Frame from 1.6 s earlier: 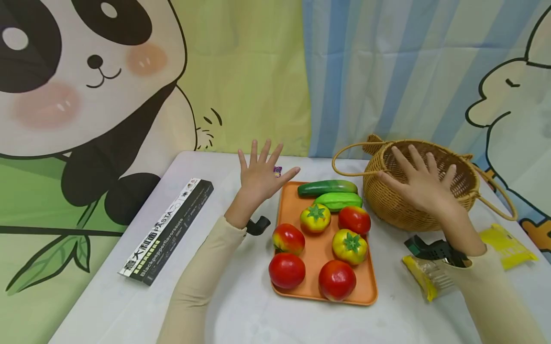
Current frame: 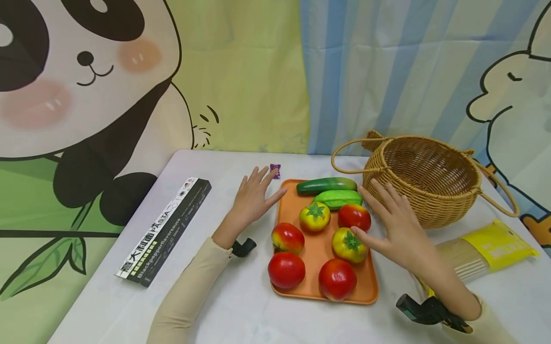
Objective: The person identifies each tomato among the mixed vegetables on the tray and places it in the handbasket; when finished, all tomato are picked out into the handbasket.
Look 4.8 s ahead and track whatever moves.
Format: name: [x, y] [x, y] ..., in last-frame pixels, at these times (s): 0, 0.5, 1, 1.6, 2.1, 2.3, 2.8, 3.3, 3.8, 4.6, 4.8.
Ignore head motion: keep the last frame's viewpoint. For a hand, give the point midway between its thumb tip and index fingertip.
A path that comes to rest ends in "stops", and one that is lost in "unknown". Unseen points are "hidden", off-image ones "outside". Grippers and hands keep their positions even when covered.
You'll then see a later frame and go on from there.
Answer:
yellow tomato with green stem: [350, 246] [350, 246] [350, 245] [343, 244] [341, 246] [342, 246] [344, 241] [351, 228] [368, 212] [401, 187] [407, 183]
left hand: [279, 180] [281, 190] [276, 193] [279, 201] stops
right hand: [355, 209] [353, 227] [352, 245] [339, 249] [337, 249] [338, 248] [341, 244] [349, 233] [368, 217] [402, 193] [408, 188]

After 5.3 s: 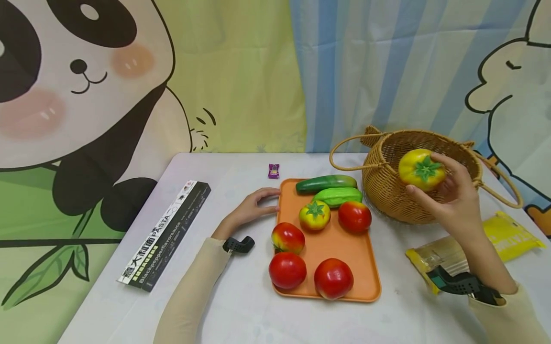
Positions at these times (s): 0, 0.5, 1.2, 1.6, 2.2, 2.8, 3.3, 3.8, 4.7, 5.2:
right hand: [422, 174] [430, 170] [425, 164] [420, 163] [416, 161] [413, 163] [415, 162] [418, 163] [409, 164] [389, 175]

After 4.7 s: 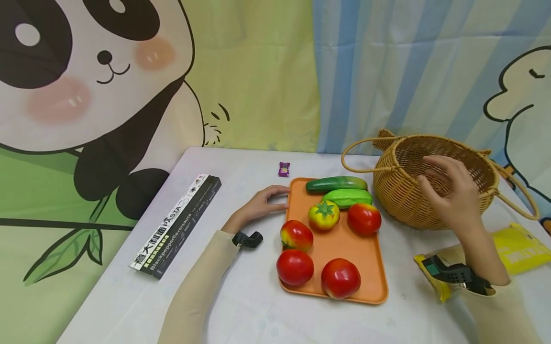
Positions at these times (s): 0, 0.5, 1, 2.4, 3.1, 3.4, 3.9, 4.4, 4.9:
red tomato: [364, 220] [364, 220] [364, 220] [363, 220] [362, 221] [362, 220] [365, 214] [370, 207] [380, 196]
right hand: [423, 168] [403, 178] [381, 195] [358, 220] [356, 223] [356, 221] [359, 218] [365, 212] [378, 200]

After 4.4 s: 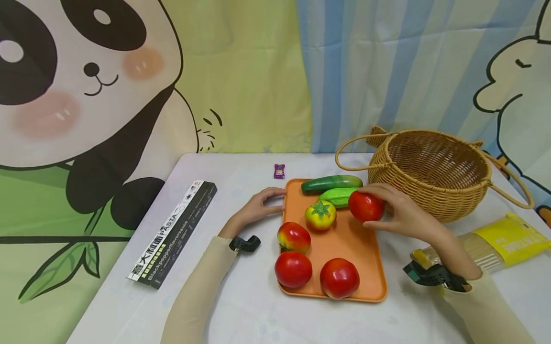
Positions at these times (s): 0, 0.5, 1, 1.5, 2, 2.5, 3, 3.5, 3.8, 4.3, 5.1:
red tomato: [366, 205] [375, 193] [390, 181] [403, 172] [411, 168] [420, 164] [428, 159] [423, 155] [415, 155] [413, 152] [408, 156]
right hand: [361, 210] [373, 198] [388, 184] [401, 175] [408, 169] [419, 163] [426, 157] [420, 154] [413, 156] [409, 150] [406, 155]

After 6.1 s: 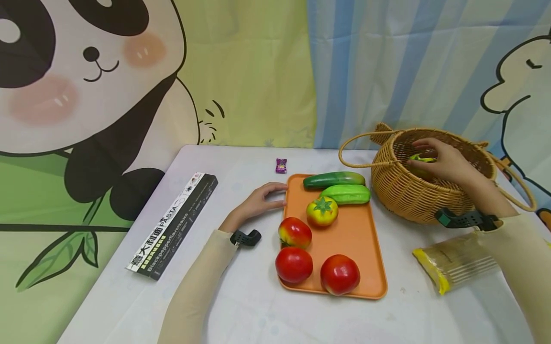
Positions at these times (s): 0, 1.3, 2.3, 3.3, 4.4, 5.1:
yellow tomato with green stem: [322, 212] [322, 212] [322, 212] [322, 212] [320, 219] [332, 225]
right hand: [409, 153] [401, 148] [380, 166] [341, 197] [319, 224] [324, 230]

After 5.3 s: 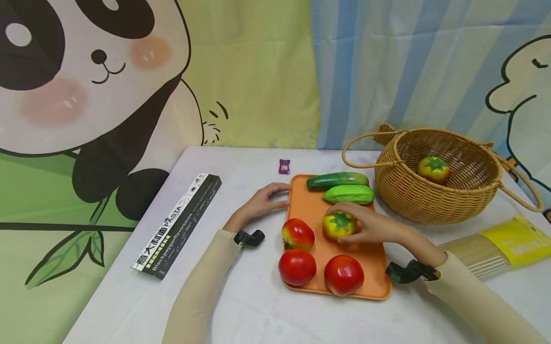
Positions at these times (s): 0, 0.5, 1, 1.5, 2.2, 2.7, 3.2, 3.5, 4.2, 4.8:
yellow tomato with green stem: [339, 226] [345, 227] [350, 220] [354, 213] [371, 200] [387, 189] [402, 175] [412, 164] [426, 153] [422, 155]
right hand: [332, 231] [337, 231] [341, 226] [345, 220] [365, 204] [381, 194] [397, 178] [405, 166] [421, 150] [416, 152]

